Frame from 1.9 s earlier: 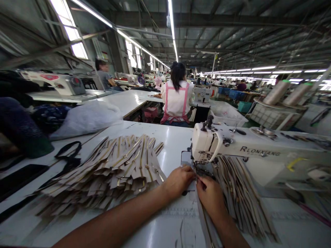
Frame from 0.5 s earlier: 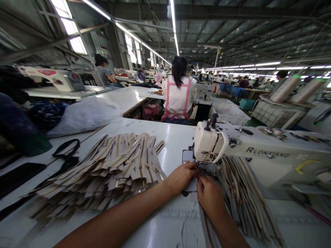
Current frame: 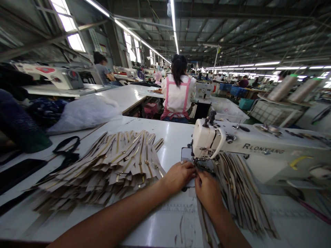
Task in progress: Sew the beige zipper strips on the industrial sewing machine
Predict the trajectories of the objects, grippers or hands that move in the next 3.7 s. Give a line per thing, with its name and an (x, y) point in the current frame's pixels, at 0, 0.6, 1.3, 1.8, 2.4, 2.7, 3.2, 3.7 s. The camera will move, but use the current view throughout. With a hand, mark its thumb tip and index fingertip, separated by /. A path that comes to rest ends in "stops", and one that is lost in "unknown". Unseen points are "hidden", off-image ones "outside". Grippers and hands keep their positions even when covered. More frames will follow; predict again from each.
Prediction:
beige zipper strip: (202, 215) (202, 216) (202, 216) (200, 204) (197, 192) (196, 192) (195, 191) (190, 194)
left hand: (196, 175)/(198, 173) (197, 174)/(201, 173) (195, 174)/(200, 174) (195, 174)/(196, 174) (194, 173)/(195, 173) (194, 173)/(196, 172) (194, 173)/(195, 173) (186, 181)/(190, 175)
right hand: (199, 176)/(195, 171) (201, 181)/(196, 177) (202, 191)/(197, 187) (200, 178)/(195, 179) (199, 175)/(195, 170) (199, 174)/(194, 170) (199, 175)/(194, 170) (193, 179)/(187, 175)

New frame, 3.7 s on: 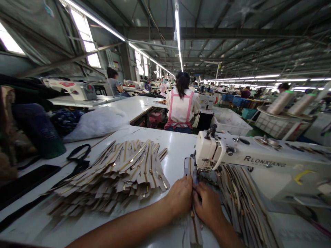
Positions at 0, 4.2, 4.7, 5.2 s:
beige zipper strip: (193, 207) (148, 166) stops
beige zipper strip: hidden (182, 180) (184, 180) (190, 182)
left hand: (189, 192)/(193, 187) (182, 158)/(183, 164) (187, 163)/(186, 167) (183, 175)/(182, 160)
right hand: (197, 191)/(190, 187) (185, 198)/(186, 207) (186, 191)/(185, 203) (193, 187)/(191, 194)

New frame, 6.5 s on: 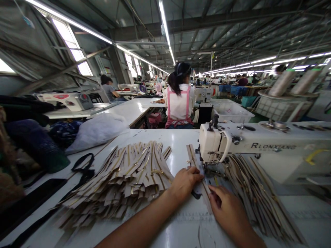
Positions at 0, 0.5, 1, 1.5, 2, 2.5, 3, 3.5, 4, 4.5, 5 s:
beige zipper strip: (200, 178) (200, 175) (204, 173) (204, 171) (204, 171) (205, 171) (205, 170) stops
left hand: (200, 180)/(205, 178) (200, 176)/(204, 174) (203, 169)/(203, 170) (203, 168)/(203, 169) (203, 169)/(203, 170) (205, 173)/(203, 169) (206, 182)/(211, 181) (207, 182)/(211, 184) (208, 189)/(213, 189) (208, 188)/(214, 191) (207, 187)/(210, 187)
right hand: (213, 194)/(207, 188) (211, 191)/(204, 192) (212, 185)/(204, 182) (212, 184)/(206, 179) (213, 186)/(206, 183) (212, 185)/(207, 181) (214, 191)/(210, 186) (215, 195)/(214, 198) (218, 187)/(224, 200) (217, 191)/(222, 204) (215, 188)/(216, 197)

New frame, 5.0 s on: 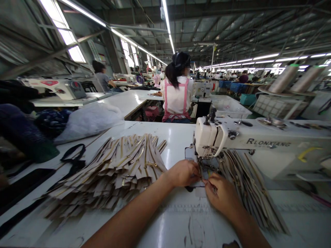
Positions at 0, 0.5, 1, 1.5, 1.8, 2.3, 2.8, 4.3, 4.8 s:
beige zipper strip: (199, 162) (198, 160) (196, 154) (193, 147) (188, 155) (185, 172) (212, 195) (210, 210) (209, 210)
left hand: (200, 181)/(202, 181) (199, 174)/(198, 174) (199, 173)/(199, 167) (198, 175)/(200, 164) (192, 175)/(193, 169) (193, 194)/(191, 193) (211, 182)/(209, 178) (199, 175)/(203, 175) (199, 175)/(205, 173)
right hand: (208, 182)/(208, 191) (207, 179)/(201, 171) (207, 181)/(202, 170) (206, 182)/(200, 174) stops

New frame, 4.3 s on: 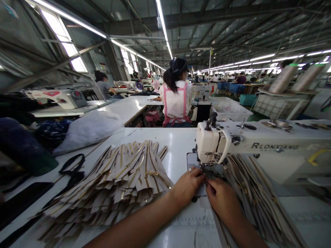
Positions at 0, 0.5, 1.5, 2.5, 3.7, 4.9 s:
right hand: (210, 184)/(204, 181) (211, 184)/(205, 179) (211, 185)/(205, 180) (212, 184)/(205, 180) (209, 183)/(204, 176) (213, 195)/(205, 191)

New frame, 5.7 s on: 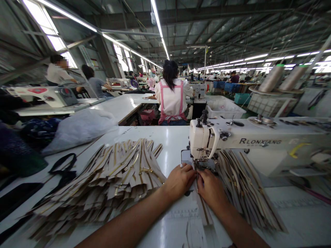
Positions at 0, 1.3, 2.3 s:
beige zipper strip: (201, 195) (195, 196) (146, 163)
left hand: (196, 176)/(197, 176) (188, 181)/(192, 180) (151, 151)/(150, 153)
right hand: (201, 176)/(197, 172) (196, 180)/(190, 175) (195, 182)/(190, 179)

